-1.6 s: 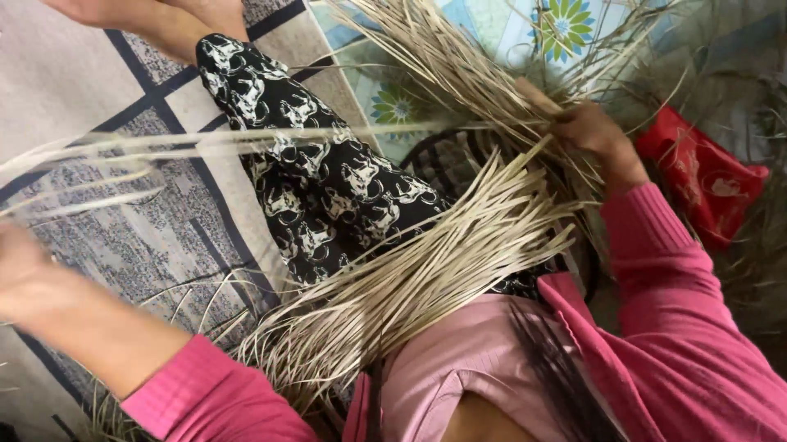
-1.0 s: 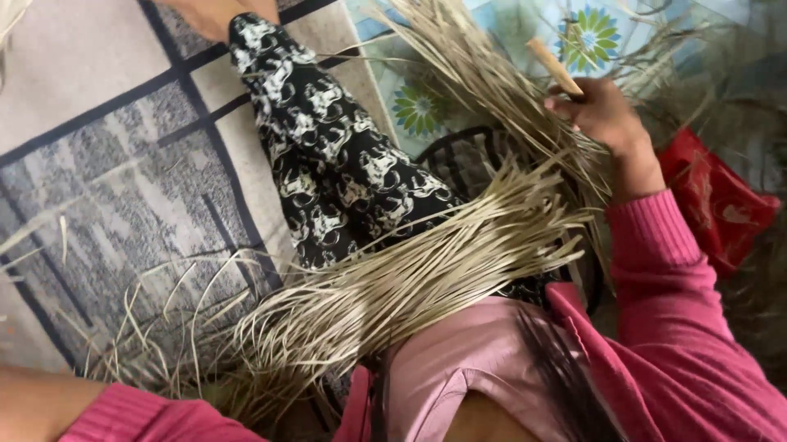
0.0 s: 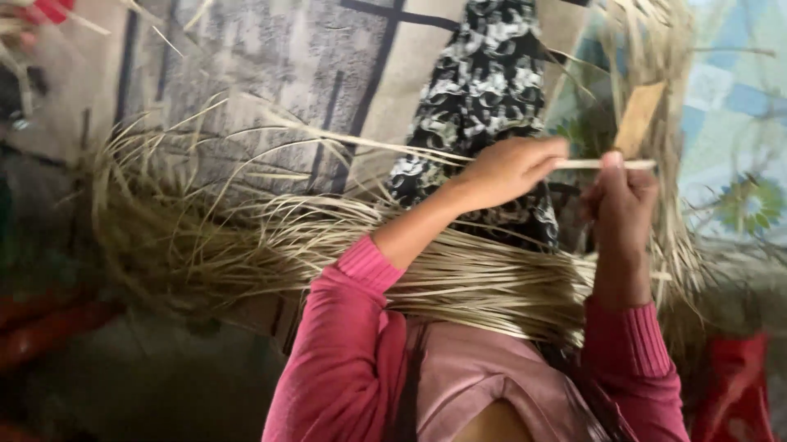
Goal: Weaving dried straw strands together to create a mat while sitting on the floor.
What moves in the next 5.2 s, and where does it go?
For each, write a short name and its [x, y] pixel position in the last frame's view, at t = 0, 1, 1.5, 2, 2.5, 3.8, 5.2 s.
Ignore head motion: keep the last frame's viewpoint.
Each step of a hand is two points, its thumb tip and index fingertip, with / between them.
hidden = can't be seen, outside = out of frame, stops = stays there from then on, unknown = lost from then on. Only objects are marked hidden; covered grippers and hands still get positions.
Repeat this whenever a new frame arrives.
flat wooden scraper stick: [635, 125] [569, 145] [614, 160] [639, 159] [609, 151] [599, 155] [656, 150]
long dried straw strand: [393, 146] [404, 151] [407, 140] [407, 157] [445, 168] [419, 126] [643, 174]
left hand: [554, 160]/[564, 155] [575, 179]/[565, 186] [561, 199]/[555, 201] [531, 150]/[537, 147] [584, 190]/[586, 184] [533, 81]/[546, 81] [593, 191]/[594, 188]
right hand: [621, 153]/[600, 192] [588, 165]/[563, 206] [639, 182]/[611, 224] [637, 185]/[623, 211] [596, 183]/[578, 188] [590, 184]/[572, 200] [631, 186]/[612, 196]

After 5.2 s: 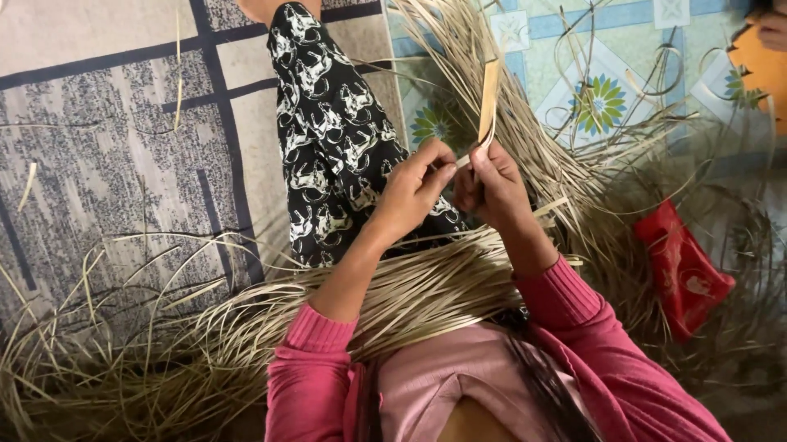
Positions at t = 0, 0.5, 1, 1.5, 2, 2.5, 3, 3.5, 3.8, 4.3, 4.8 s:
flat wooden scraper stick: [488, 108] [480, 113] [462, 126] [461, 149] [654, 63] [451, 126] [457, 129] [461, 142] [680, 76] [459, 111] [455, 123]
long dried straw strand: [487, 135] [490, 128] [499, 134] [476, 149] [522, 115] [497, 128] [496, 133] [499, 157] [520, 149] [543, 107] [521, 127]
left hand: [453, 168]/[452, 165] [462, 161]/[464, 167] [462, 177]/[464, 172] [467, 203]/[464, 203] [424, 157]/[421, 167] [457, 181]/[454, 175] [452, 170]/[453, 168] [444, 193]/[444, 190] [386, 174]/[382, 177] [480, 152]/[476, 159] [456, 177]/[457, 171]
right hand: [483, 149]/[475, 162] [483, 151]/[470, 160] [469, 159]/[456, 175] [489, 164]/[479, 187] [674, 75]/[620, 111] [462, 154]/[449, 172] [465, 162]/[450, 174] [486, 150]/[479, 195] [694, 96]/[665, 136] [481, 138]/[465, 170] [479, 148]/[472, 188]

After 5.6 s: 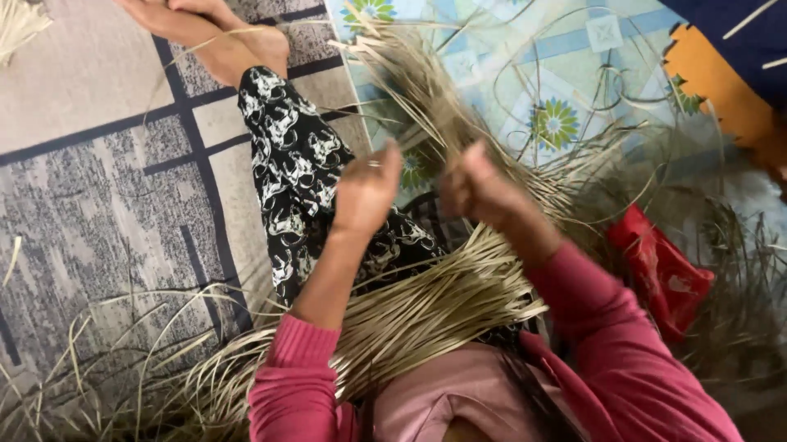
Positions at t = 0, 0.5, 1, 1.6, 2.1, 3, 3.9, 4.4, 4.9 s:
flat wooden scraper stick: [450, 138] [392, 164] [406, 170] [398, 166] [391, 162] hidden [455, 145] [432, 151] [380, 189]
long dried straw strand: [424, 123] [443, 166] [469, 181] [448, 132] [460, 187] [401, 129] [414, 200] [385, 213] [407, 208]
left hand: [384, 154]/[387, 155] [393, 181]/[397, 178] [384, 193]/[397, 188] [355, 181]/[366, 176] [394, 186]/[399, 183] [365, 181]/[366, 183] [341, 237]/[349, 248] [308, 210]/[286, 187] [390, 234]/[387, 241]
right hand: [478, 140]/[459, 182] [405, 170]/[405, 201] [432, 175]/[440, 204] [545, 129]/[514, 154] [409, 175]/[405, 206] [512, 146]/[491, 171] [473, 146]/[475, 185] [448, 170]/[442, 207] [393, 218]/[392, 239]

